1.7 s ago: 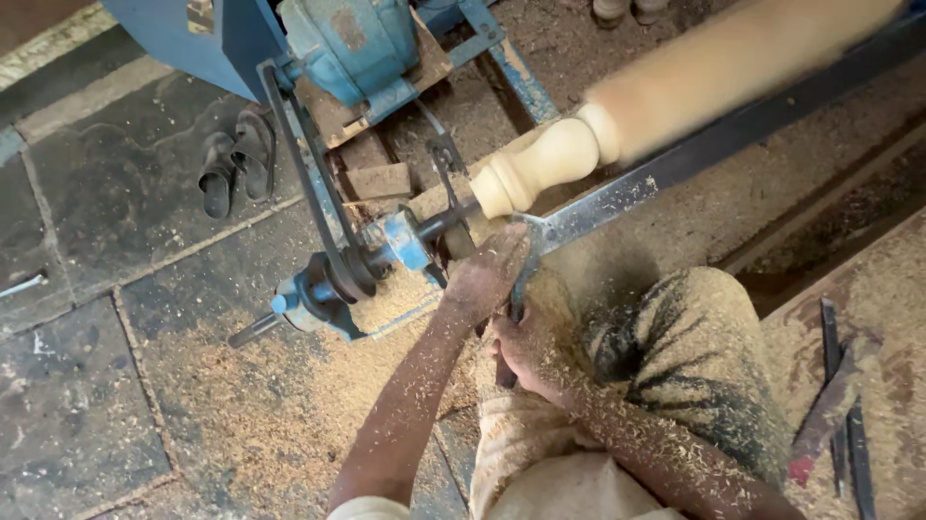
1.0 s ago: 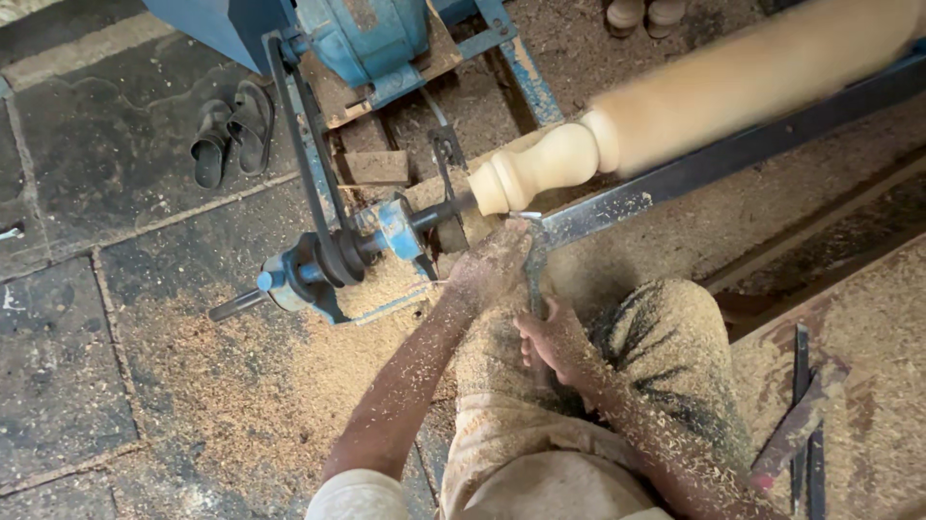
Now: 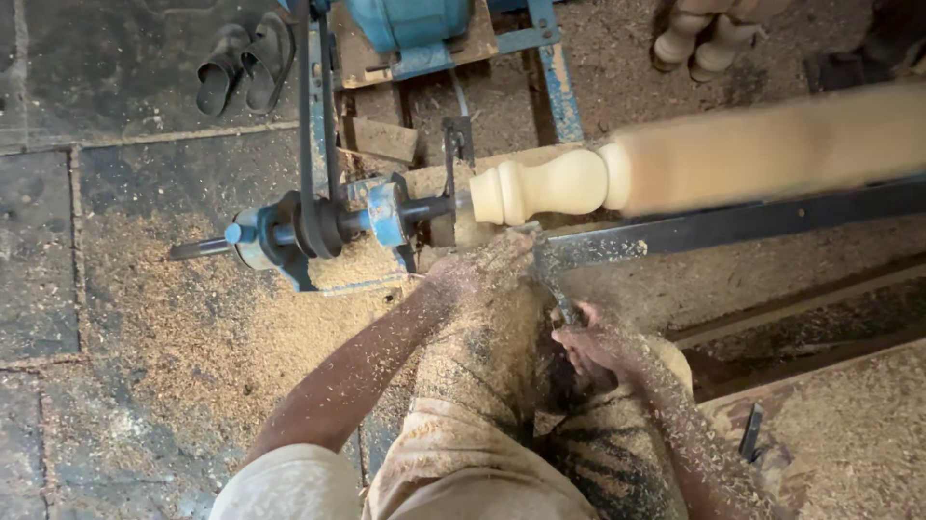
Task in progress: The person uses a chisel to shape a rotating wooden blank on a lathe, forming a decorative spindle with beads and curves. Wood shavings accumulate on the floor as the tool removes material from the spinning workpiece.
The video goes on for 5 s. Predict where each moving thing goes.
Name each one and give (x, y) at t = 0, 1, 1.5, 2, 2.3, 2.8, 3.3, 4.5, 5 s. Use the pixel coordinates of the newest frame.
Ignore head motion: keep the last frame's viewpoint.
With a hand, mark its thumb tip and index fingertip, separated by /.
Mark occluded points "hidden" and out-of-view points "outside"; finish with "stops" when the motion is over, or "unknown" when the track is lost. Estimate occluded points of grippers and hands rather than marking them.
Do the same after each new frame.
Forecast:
wide flat chisel with wooden handle: (561, 302) (528, 320) (559, 309) (551, 306) (552, 304) (551, 306) (549, 303) (559, 316) (562, 309)
left hand: (499, 270)/(518, 246) (503, 275)/(513, 252) (508, 283)/(540, 259) (506, 282)/(537, 260) (507, 288)/(535, 262) (507, 287)/(535, 259) (504, 283)/(536, 257) (498, 318)/(539, 285) (486, 281)/(524, 271)
right hand: (556, 334)/(561, 314) (497, 342)/(508, 333) (556, 334)/(556, 341) (557, 341)/(561, 306) (556, 341)/(561, 305) (552, 338)/(561, 303) (551, 337)/(559, 301) (580, 340)/(557, 327) (581, 330)/(576, 310)

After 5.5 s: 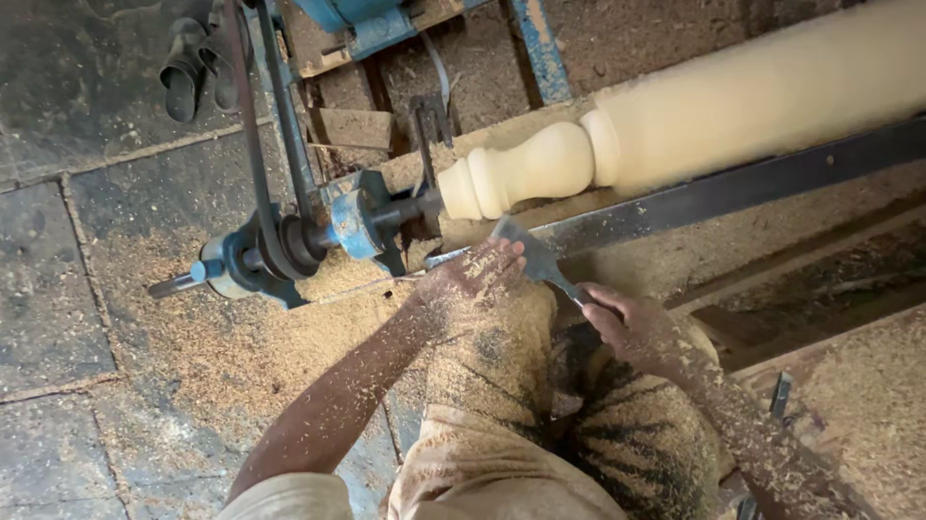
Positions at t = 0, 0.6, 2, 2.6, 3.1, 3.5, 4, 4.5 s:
wide flat chisel with wooden handle: (566, 286) (566, 285) (536, 301) (504, 316) (564, 298) (562, 280) (555, 284) (540, 295)
left hand: (462, 245)/(500, 240) (486, 277)/(517, 256) (476, 252)/(495, 241) (495, 259)/(498, 240) (508, 294)/(525, 256) (515, 297)/(517, 255) (499, 279)/(504, 247) (506, 284)/(504, 250)
right hand: (589, 310)/(590, 289) (589, 310)/(596, 288) (540, 338)/(559, 312) (488, 343)/(516, 317) (599, 316)/(574, 318) (596, 310)/(587, 302) (575, 318)/(579, 312) (554, 330)/(558, 307)

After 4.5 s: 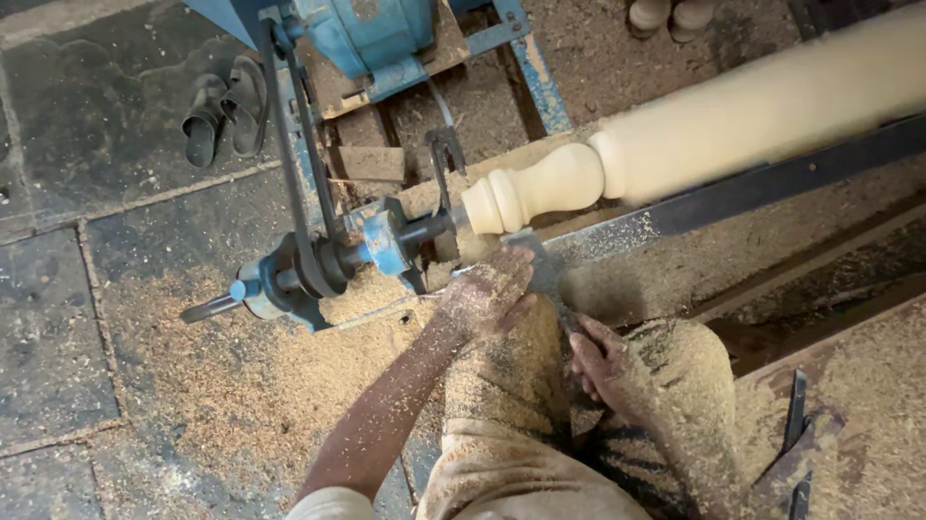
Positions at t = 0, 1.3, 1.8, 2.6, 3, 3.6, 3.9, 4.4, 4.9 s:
wide flat chisel with wooden handle: (560, 308) (488, 317) (486, 313) (516, 316) (535, 318) (568, 306) (580, 299) (588, 292) (575, 308)
left hand: (528, 298)/(525, 266) (521, 270)/(518, 254) (520, 269)/(519, 264) (522, 278)/(525, 248) (523, 287)/(530, 257) (537, 293)/(547, 252) (536, 292)/(544, 248) (538, 301)/(548, 257) (535, 306)/(547, 262)
right hand: (577, 341)/(576, 321) (467, 363)/(505, 329) (457, 362)/(497, 326) (500, 362)/(534, 328) (525, 368)/(534, 331) (579, 360)/(593, 312) (599, 354)/(602, 307) (614, 337)/(617, 308) (586, 352)/(599, 302)

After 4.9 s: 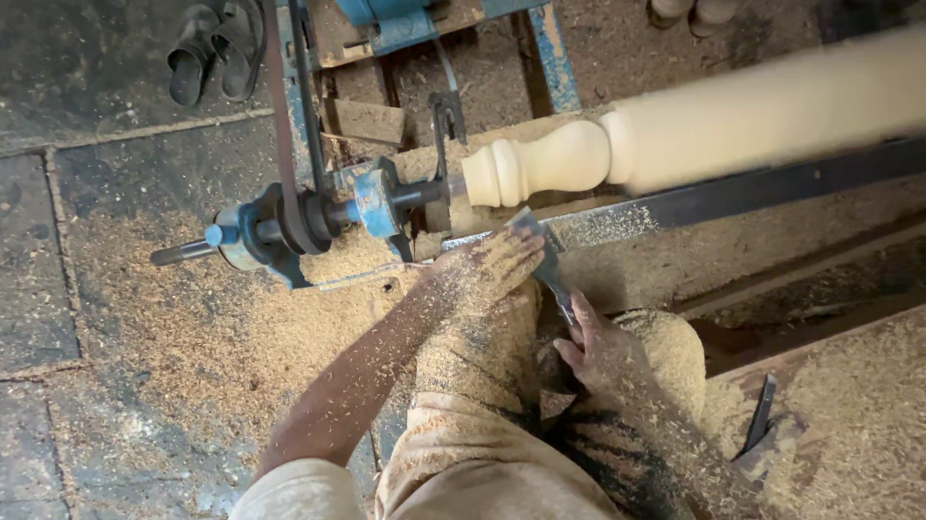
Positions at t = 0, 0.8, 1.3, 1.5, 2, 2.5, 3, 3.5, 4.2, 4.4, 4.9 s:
wide flat chisel with wooden handle: (561, 293) (535, 294) (588, 318) (618, 314) (783, 486) (810, 503) stops
narrow dark steel chisel: (750, 509) (750, 509) (750, 509) (750, 509) (750, 509) outside (793, 509) (777, 484) (575, 299) (565, 311) (554, 289)
left hand: (519, 290)/(536, 246) (522, 262)/(529, 230) (392, 402)/(381, 367) (404, 338)/(394, 325) (666, 397)/(662, 359) (584, 345)/(565, 298) (506, 367)/(500, 340) (640, 423)/(639, 403) (589, 337)/(584, 334) (528, 283)/(555, 260) (525, 272)/(546, 251)
right hand: (564, 341)/(583, 292) (513, 343)/(554, 293) (605, 343)/(611, 311) (642, 368)/(656, 342) (724, 493)/(749, 495) (692, 472)/(707, 483) outside (792, 512)/(828, 505) (578, 383)/(576, 383) (564, 371)/(560, 375) (554, 371)/(550, 366)

